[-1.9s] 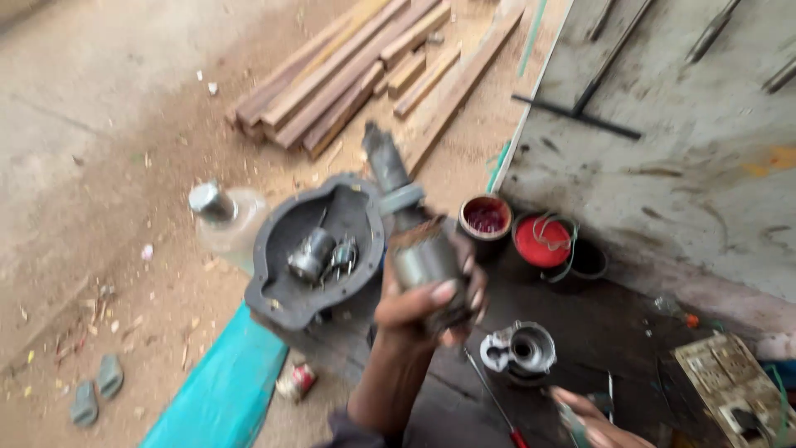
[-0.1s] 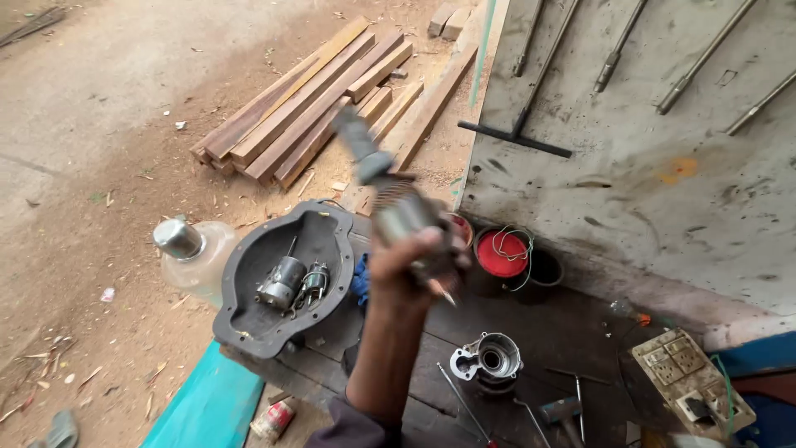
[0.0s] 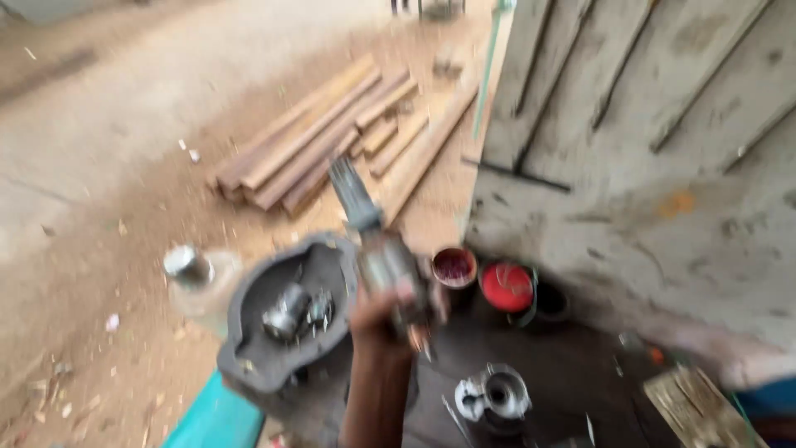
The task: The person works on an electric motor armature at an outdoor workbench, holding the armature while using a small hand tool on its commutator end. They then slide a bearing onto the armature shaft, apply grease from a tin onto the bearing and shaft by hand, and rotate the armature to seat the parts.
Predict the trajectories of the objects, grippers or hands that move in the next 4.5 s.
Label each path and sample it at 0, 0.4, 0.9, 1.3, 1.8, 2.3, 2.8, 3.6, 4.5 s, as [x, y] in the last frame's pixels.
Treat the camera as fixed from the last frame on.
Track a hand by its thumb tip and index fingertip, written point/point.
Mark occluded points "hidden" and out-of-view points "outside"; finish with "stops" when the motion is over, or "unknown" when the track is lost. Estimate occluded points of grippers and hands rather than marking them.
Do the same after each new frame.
steel and copper motor armature: [383, 255] [459, 301] [450, 312] [441, 308] [424, 305] [428, 311] [388, 281] [422, 294] [424, 294]
left hand: [398, 279]/[418, 247] [493, 319]/[474, 276] [489, 328]/[466, 289] [483, 325]/[455, 285] [463, 320]/[435, 285] [469, 323]/[442, 289] [422, 282]/[398, 259] [462, 303]/[434, 279] [462, 300]/[432, 281]
right hand: [645, 446]/[616, 426] outside/[570, 444] outside/[508, 420] outside/[483, 427] [467, 440]/[465, 415] [471, 440]/[467, 414] outside/[526, 447] [458, 420]/[460, 398] [455, 403]/[455, 385]

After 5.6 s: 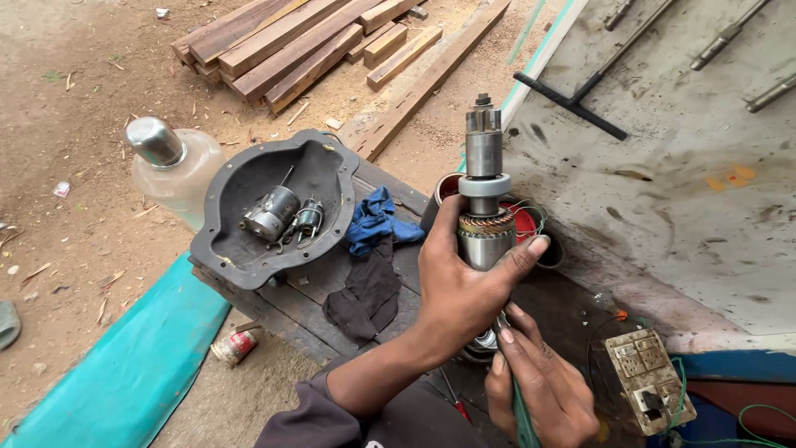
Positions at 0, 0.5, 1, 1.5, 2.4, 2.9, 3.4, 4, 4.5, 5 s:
steel and copper motor armature: [486, 227] [475, 218] [489, 226] [486, 230] [499, 243] [426, 170] [396, 281] [377, 314] [353, 318] [323, 375]
green utility knife: [519, 401] [500, 415] [523, 395] [510, 400] [516, 402] outside outside outside [459, 425] [492, 402]
left hand: [542, 241]/[496, 206] [532, 236]/[488, 208] [544, 240]/[499, 209] [539, 243]/[496, 209] [552, 258]/[513, 224] [495, 194]/[443, 158] [439, 291]/[408, 250] [410, 329]/[392, 296] [376, 334]/[364, 306] [334, 382]/[330, 371]
right hand: [499, 352]/[506, 334] [472, 380]/[468, 359] [505, 351]/[508, 332] [493, 347]/[497, 331] [502, 353]/[506, 333] [470, 420]/[473, 413] outside unknown

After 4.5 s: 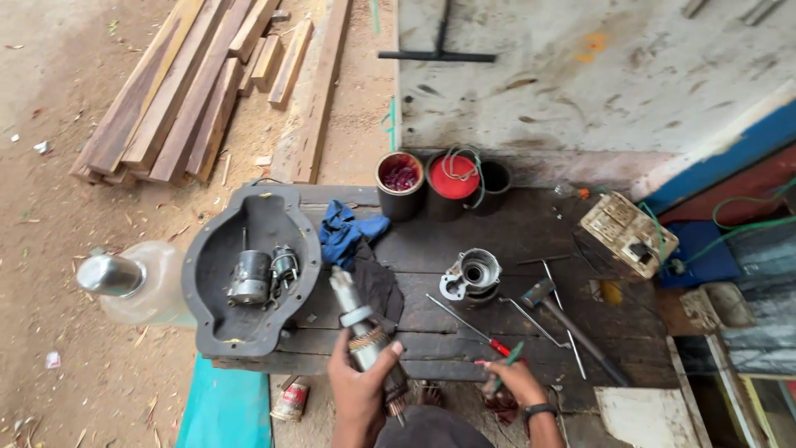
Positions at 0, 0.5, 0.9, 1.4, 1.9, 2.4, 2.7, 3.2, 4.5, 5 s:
steel and copper motor armature: [367, 342] [374, 396] [400, 396] [432, 402] [511, 326] [541, 303] [518, 338] [505, 312] [499, 272] [486, 279]
green utility knife: [507, 366] [524, 330] [524, 319] stops
left hand: [394, 344]/[371, 326] [387, 396]/[378, 389] [413, 410]/[407, 400] [425, 420]/[426, 390] [505, 352]/[493, 302] [518, 320]/[513, 289] [529, 351]/[526, 320] [534, 310]/[519, 285] [485, 233]/[488, 230] [476, 243]/[478, 237]
right hand: [487, 360]/[489, 371] [517, 344]/[534, 334] [458, 374]/[433, 369] [461, 370]/[454, 372] [563, 301]/[537, 287] [635, 281]/[613, 238] [548, 316]/[529, 296] [502, 330]/[516, 291] [556, 301]/[506, 301] [529, 325]/[537, 308]

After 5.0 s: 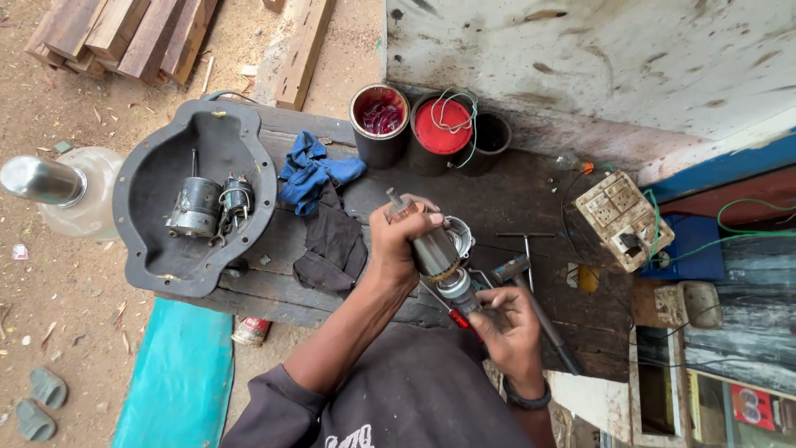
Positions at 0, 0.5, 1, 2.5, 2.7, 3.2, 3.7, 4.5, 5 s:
steel and copper motor armature: [438, 259] [437, 273] [451, 298] [503, 209] [489, 220] [396, 254] [360, 256] [334, 231] [312, 241]
left hand: [428, 218]/[434, 211] [422, 243]/[423, 228] [470, 326]/[465, 294] [517, 233]/[504, 189] [423, 217]/[413, 184] [402, 319]/[401, 331] [340, 315]/[330, 305] [320, 196]/[328, 177] [301, 222]/[339, 226]
right hand: [478, 315]/[492, 298] [474, 321]/[482, 293] [455, 322]/[468, 304] [466, 231]/[509, 179] [476, 229]/[499, 193] [426, 216]/[384, 218] [383, 228]/[367, 221] [350, 211]/[344, 190] [339, 213]/[345, 199]

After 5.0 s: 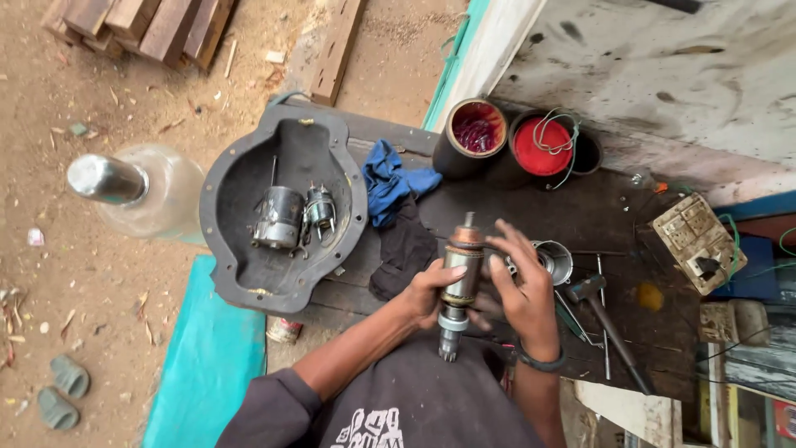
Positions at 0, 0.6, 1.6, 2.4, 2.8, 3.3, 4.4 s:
steel and copper motor armature: [459, 284] [445, 293] [428, 283] [443, 198] [450, 200] [459, 206] [500, 235]
left hand: [452, 265]/[483, 268] [455, 300]/[455, 272] [443, 291]/[442, 281] [435, 186]/[435, 157] [444, 192]/[440, 162] [459, 199]/[452, 165] [493, 262]/[487, 204]
right hand: [494, 259]/[491, 240] [490, 219]/[496, 205] [472, 164]/[483, 145] [499, 307]/[543, 259] [504, 289]/[549, 239] [459, 283]/[531, 238] [505, 299]/[574, 257]

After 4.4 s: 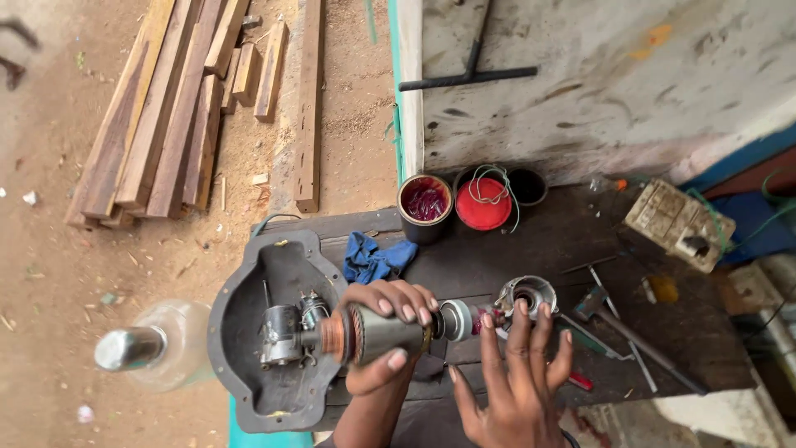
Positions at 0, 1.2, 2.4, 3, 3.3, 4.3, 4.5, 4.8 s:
steel and copper motor armature: [398, 331] [390, 375] [378, 350] [391, 335] [393, 335] [296, 393] [265, 425] [257, 426]
left hand: [398, 357]/[380, 309] [334, 401]/[360, 376] [357, 382]/[346, 326] [382, 332]/[363, 298] [380, 323]/[361, 295] [297, 386]/[255, 367] [261, 419]/[219, 402] [259, 419]/[212, 404]
right hand: [455, 370]/[486, 316] [525, 409]/[600, 320] [512, 431]/[662, 421] [469, 440]/[556, 419] [482, 428]/[570, 394] [418, 390]/[421, 338] [425, 399]/[418, 358] [452, 399]/[458, 344]

